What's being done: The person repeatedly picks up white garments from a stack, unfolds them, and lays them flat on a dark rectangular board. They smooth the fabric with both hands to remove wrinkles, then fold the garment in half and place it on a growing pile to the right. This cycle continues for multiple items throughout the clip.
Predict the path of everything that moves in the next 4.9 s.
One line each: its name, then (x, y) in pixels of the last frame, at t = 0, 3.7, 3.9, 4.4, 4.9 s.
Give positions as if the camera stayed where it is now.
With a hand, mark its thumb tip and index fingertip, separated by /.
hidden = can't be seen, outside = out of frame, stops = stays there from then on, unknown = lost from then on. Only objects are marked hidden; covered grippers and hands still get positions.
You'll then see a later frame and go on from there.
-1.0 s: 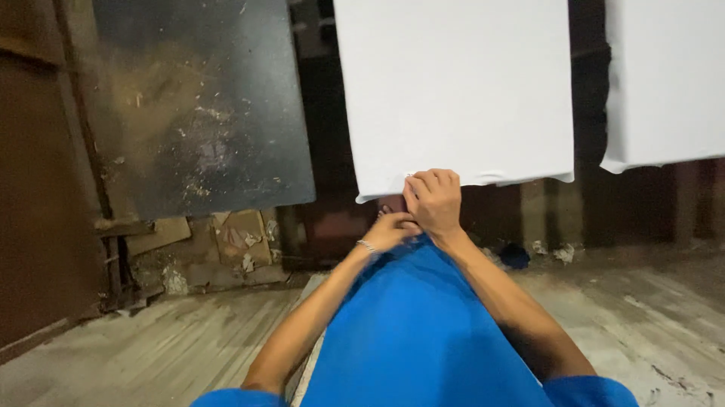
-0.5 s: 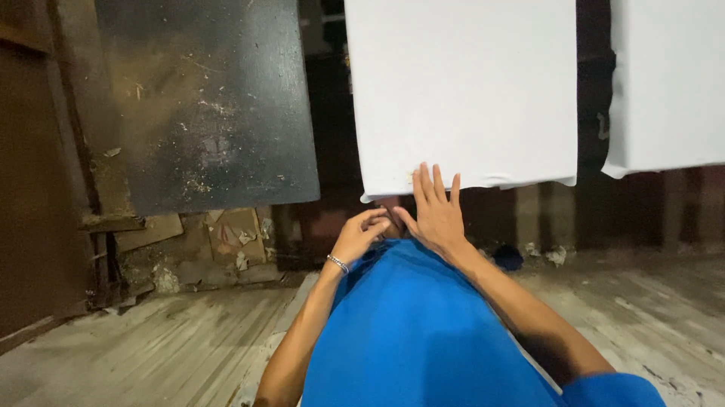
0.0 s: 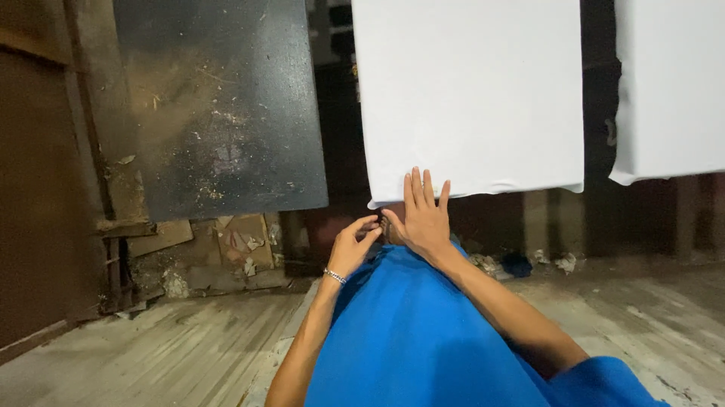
left hand: (380, 230)/(377, 216) outside outside outside outside
right hand: (385, 213)/(406, 179) outside outside outside outside

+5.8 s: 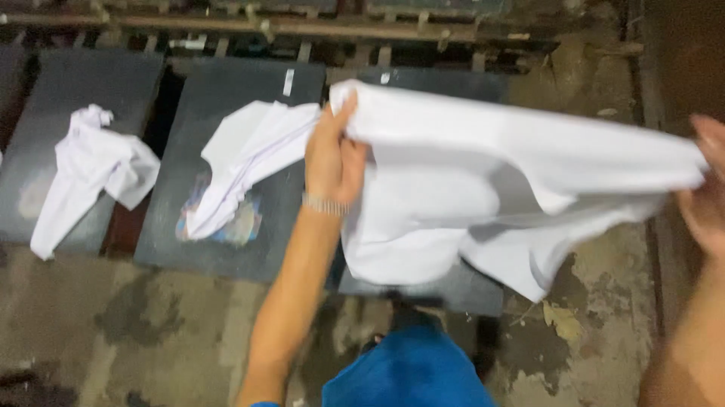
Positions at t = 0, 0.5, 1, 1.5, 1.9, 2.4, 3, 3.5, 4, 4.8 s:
white shirt panel: (487, 181) (489, 6) (424, 140) (420, 184) (419, 214) (420, 214) (424, 219) (428, 210) stops
left hand: (354, 98)/(354, 90) outside (336, 177)/(318, 176) (324, 239)/(313, 238) (320, 282)/(313, 277) (321, 289)/(313, 281) (337, 177)/(349, 187) (336, 136)/(333, 144) (341, 124)/(338, 127) (406, 152)/(390, 132)
right hand: (686, 166)/(699, 127) (669, 8)/outside (515, 203)/(524, 206) (530, 257)/(532, 263) (538, 301)/(547, 303) (526, 315)/(533, 318) (510, 191)/(492, 202) (523, 151)/(527, 152) (514, 143)/(516, 147) (440, 153)/(456, 135)

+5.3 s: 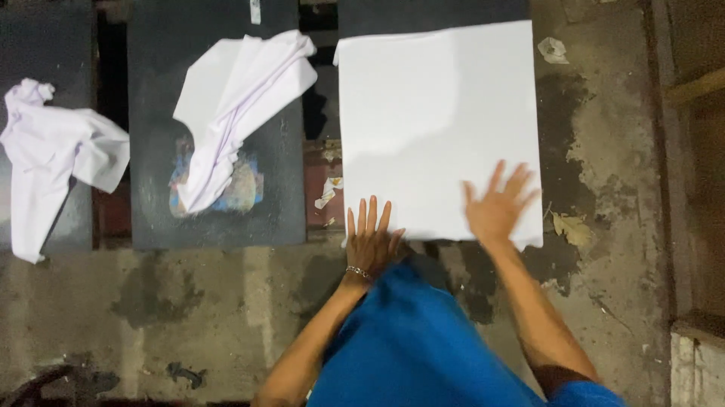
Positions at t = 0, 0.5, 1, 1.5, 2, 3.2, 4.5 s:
white shirt panel: (238, 107) (238, 107) (238, 92) (235, 124) (148, 126) (222, 93) (242, 149)
left hand: (404, 232)/(390, 203) (385, 269)/(379, 228) (228, 164)/(203, 153) (202, 158)/(220, 150) outside/(1, 60) (125, 182)/(117, 171) (136, 241)/(140, 233)
right hand: (466, 184)/(502, 162) (450, 198)/(488, 181) (373, 207)/(416, 187) (217, 168)/(214, 164) (237, 33)/(226, 48) (339, 166)/(350, 170) (315, 241)/(339, 241)

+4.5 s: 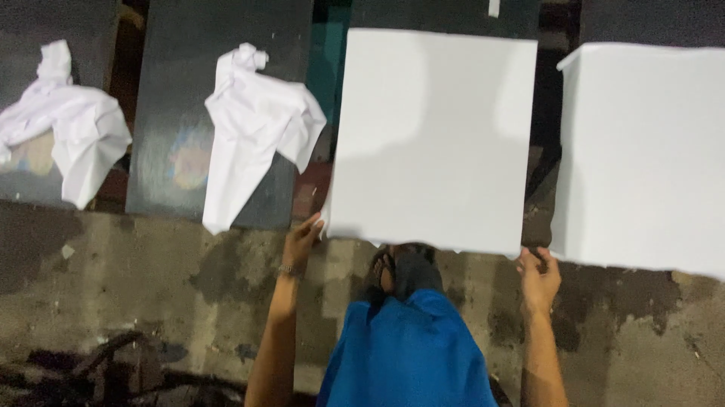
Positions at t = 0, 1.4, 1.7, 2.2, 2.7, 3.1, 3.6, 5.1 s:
white shirt panel: (433, 141) (436, 152) (438, 154) (438, 154) (438, 154) (438, 154) (428, 157) (426, 135)
left hand: (322, 222)/(319, 214) (334, 37)/(332, 50) (341, 39)/(319, 27) (412, 57)/(404, 27) (403, 132)/(390, 106) (356, 67)/(335, 51) (334, 32)/(328, 35) (279, 194)/(267, 174)
right hand: (523, 249)/(539, 251) (559, 46)/(561, 68) (547, 37)/(565, 29) (471, 65)/(484, 42) (398, 178)/(412, 147) (431, 156)/(438, 132) (525, 58)/(531, 62) (371, 191)/(400, 163)

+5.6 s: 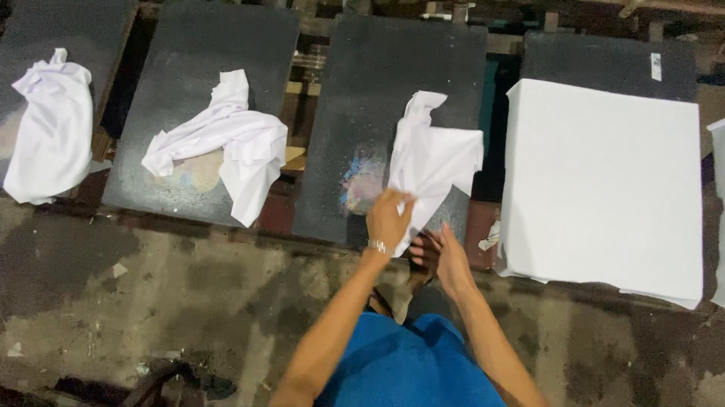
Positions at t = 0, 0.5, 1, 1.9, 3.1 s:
white shirt panel: (431, 164) (423, 222) (485, 190) (402, 39) (390, 171)
left hand: (414, 200)/(411, 203) (415, 199)/(394, 173) (341, 125)/(350, 125) (287, 41)/(290, 46) (276, 231)/(268, 211)
right hand: (443, 223)/(422, 231) (404, 289)/(399, 298) (612, 207)/(624, 187) (529, 95)/(533, 87) (486, 267)/(488, 267)

